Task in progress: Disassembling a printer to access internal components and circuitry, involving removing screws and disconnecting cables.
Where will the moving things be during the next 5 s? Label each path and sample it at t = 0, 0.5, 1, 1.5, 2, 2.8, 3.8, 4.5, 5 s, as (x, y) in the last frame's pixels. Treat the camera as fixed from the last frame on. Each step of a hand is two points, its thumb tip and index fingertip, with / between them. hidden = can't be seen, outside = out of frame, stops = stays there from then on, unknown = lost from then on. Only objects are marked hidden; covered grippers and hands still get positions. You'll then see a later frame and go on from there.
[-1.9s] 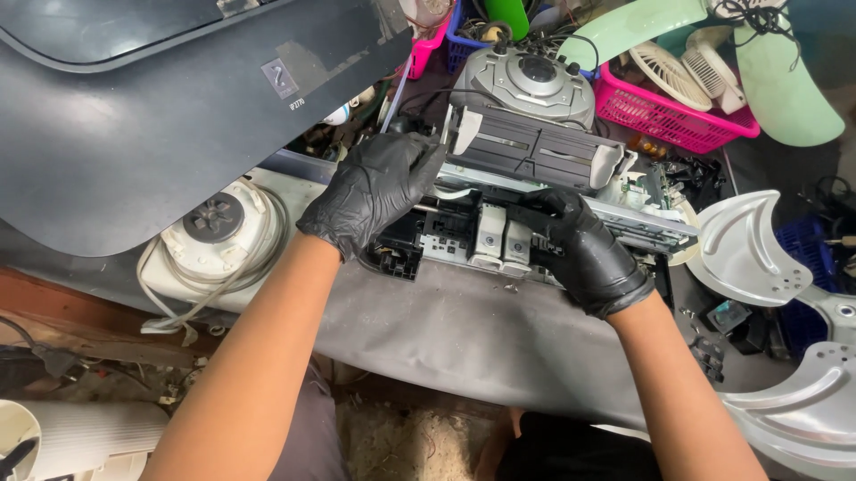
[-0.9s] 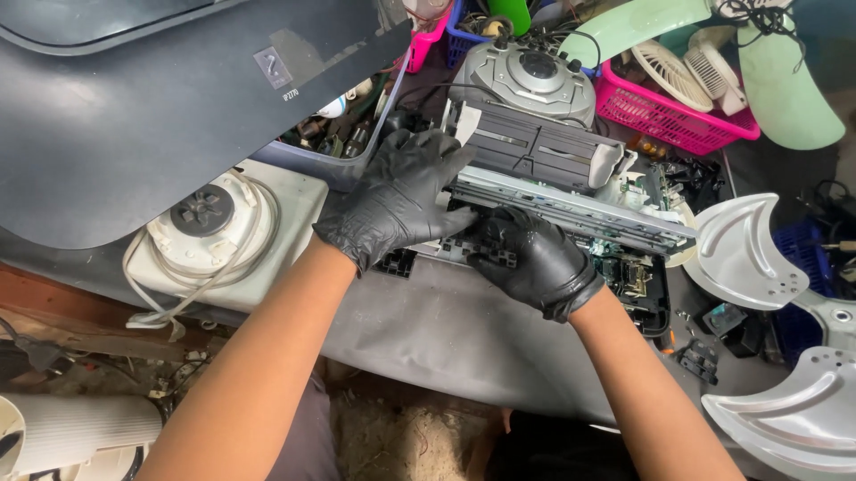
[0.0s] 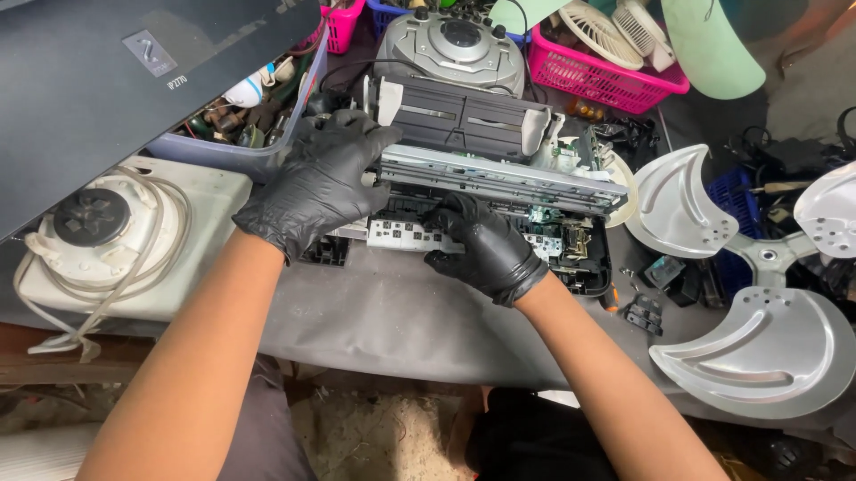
perforated metal strip: (452, 240) (448, 245) (437, 244) (434, 241) (423, 242) (423, 242) (435, 244) (440, 252) (443, 251)
ink cartridge carriage with two grey covers: hidden hidden hidden hidden (347, 204) (346, 214) (455, 214) stops
left hand: (378, 193)/(391, 148) (380, 189)/(392, 151) (383, 190)/(388, 158) (385, 187)/(388, 155) (366, 148)/(380, 130) (352, 140)/(353, 121) (349, 234)/(367, 215) (350, 206)/(368, 210) (355, 212)/(370, 213)
right hand: (424, 260)/(432, 224) (423, 263)/(429, 232) (407, 261)/(431, 245) (409, 261)/(420, 247) (394, 240)/(402, 195) (344, 232)/(346, 196) (491, 269)/(498, 223) (501, 278)/(504, 239) (499, 276)/(500, 238)

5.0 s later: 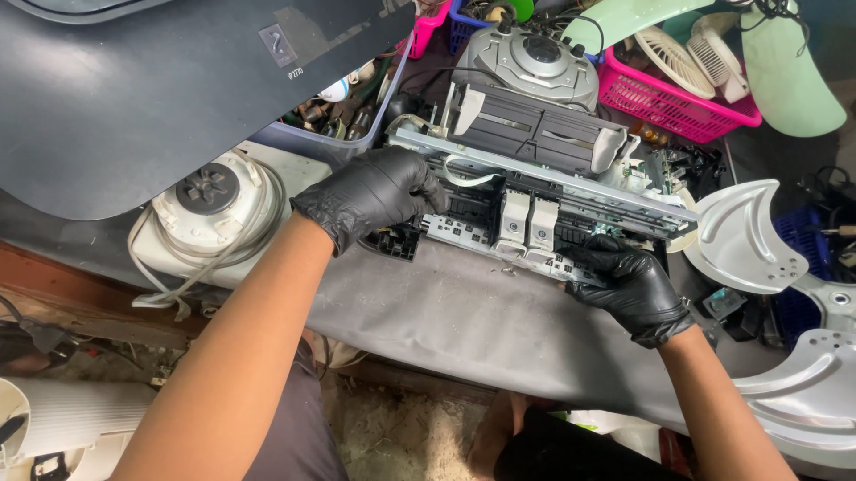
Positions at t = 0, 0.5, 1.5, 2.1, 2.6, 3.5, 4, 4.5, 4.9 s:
perforated metal strip: (511, 254) (510, 254) (505, 251) (517, 255) (514, 265) (533, 236) (565, 199) (580, 185) (599, 196)
left hand: (431, 207)/(445, 210) (433, 211)/(444, 214) (435, 211)/(448, 212) (446, 220)/(461, 216) (446, 257)/(453, 223) (463, 232)/(492, 195) (523, 165)/(528, 152) (530, 154)/(532, 142) (533, 184)/(543, 159)
right hand: (559, 286)/(565, 248) (553, 286)/(558, 250) (545, 278)/(553, 244) (558, 288)/(563, 259) (548, 299)/(552, 267) (581, 283)/(601, 247) (605, 254)/(630, 218) (623, 232)/(650, 206) (672, 227)/(694, 224)

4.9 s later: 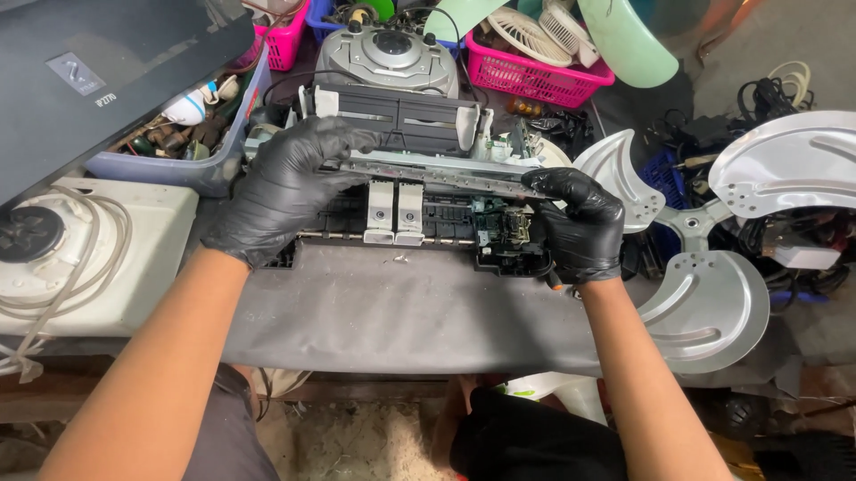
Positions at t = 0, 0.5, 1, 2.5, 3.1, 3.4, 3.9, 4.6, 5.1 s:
perforated metal strip: (435, 176) (449, 178) (434, 181) (415, 157) (413, 154) (412, 157) (421, 149) (416, 163) (399, 171)
left hand: (373, 177)/(375, 151) (368, 174)/(361, 167) (371, 168)/(360, 147) (373, 149)/(347, 112) (370, 155)/(344, 114) (372, 152)/(345, 112) (339, 127)/(301, 75) (404, 181)/(400, 144) (388, 181)/(381, 154)
right hand: (518, 193)/(532, 187) (524, 188)/(542, 171) (500, 186)/(505, 172) (483, 179)/(503, 150) (487, 177)/(503, 154) (490, 175)/(504, 155) (498, 170)/(510, 140) (469, 162)/(493, 118) (449, 161)/(472, 129)

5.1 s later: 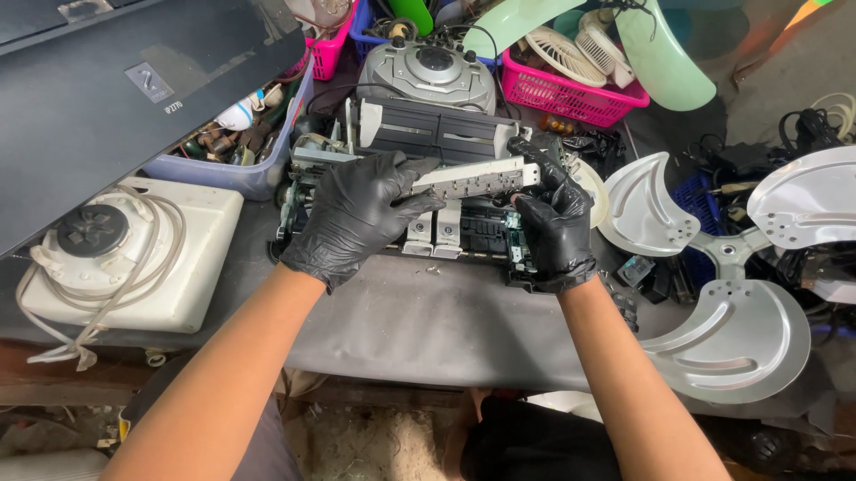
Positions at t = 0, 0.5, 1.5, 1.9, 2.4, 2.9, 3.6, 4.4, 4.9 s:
perforated metal strip: (444, 186) (440, 181) (455, 188) (454, 187) (444, 193) (440, 194) (476, 208) (621, 176) (611, 207)
left hand: (433, 195)/(428, 168) (428, 189)/(411, 174) (423, 186)/(400, 184) (426, 188)/(398, 185) (428, 198)/(403, 196) (425, 200)/(403, 194) (456, 229)/(439, 200) (606, 210)/(601, 181) (605, 223)/(605, 192)
right hand: (494, 179)/(518, 148) (496, 162)/(505, 154) (512, 183)/(530, 161) (501, 188)/(526, 161) (497, 178)/(516, 137) (491, 187)/(512, 149) (527, 207)/(546, 172) (579, 253)/(581, 238) (587, 264)/(595, 245)

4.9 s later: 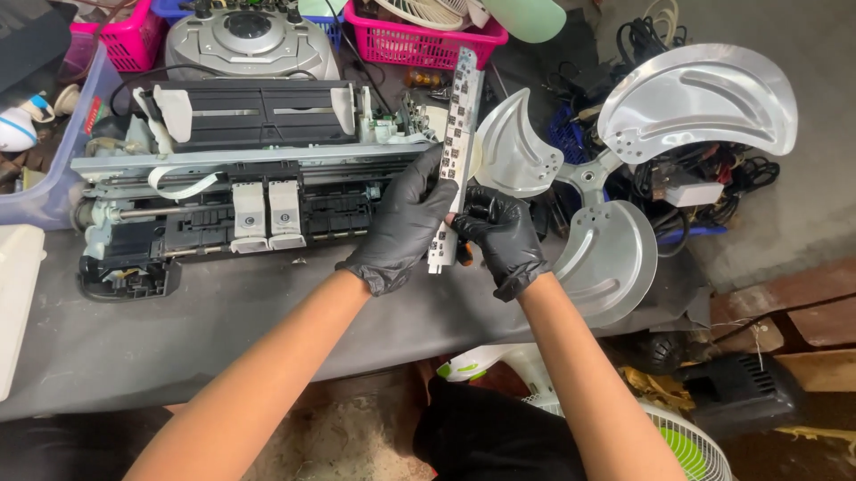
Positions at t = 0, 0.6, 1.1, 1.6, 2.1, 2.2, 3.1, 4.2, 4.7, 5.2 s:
perforated metal strip: (456, 158) (485, 177) (465, 185) (458, 183) (386, 144) stops
ink cartridge carriage with two grey covers: (266, 211) (266, 211) (266, 211) (266, 211) (266, 210) (267, 210) hidden (206, 214) stops
left hand: (453, 176)/(450, 143) (417, 184)/(423, 161) (418, 184)/(423, 162) (408, 178)/(416, 155) (326, 231)/(324, 163) (314, 250)/(303, 164) (258, 206)/(305, 146) (376, 224)/(374, 218) stops
right hand: (446, 222)/(453, 201) (494, 203)/(503, 185) (476, 204)/(483, 192) (465, 186)/(471, 174) (353, 216)/(344, 186) (314, 239)/(304, 175) (342, 203)/(313, 180) (424, 210)/(423, 192) stops

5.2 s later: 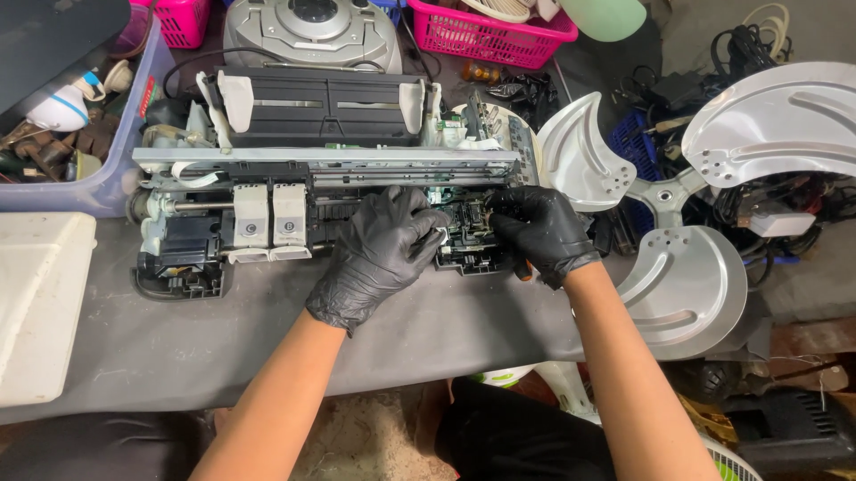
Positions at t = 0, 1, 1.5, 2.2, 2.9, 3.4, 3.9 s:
left hand: (440, 236)/(439, 229) (419, 224)/(436, 189) (413, 219)/(426, 184) (387, 215)/(404, 184) (385, 215)/(403, 190) stops
right hand: (490, 219)/(486, 208) (494, 199)/(494, 183) (472, 206)/(467, 183) (443, 208)/(438, 193) (456, 201)/(459, 198) (470, 184)/(468, 187) (456, 192)/(462, 200)

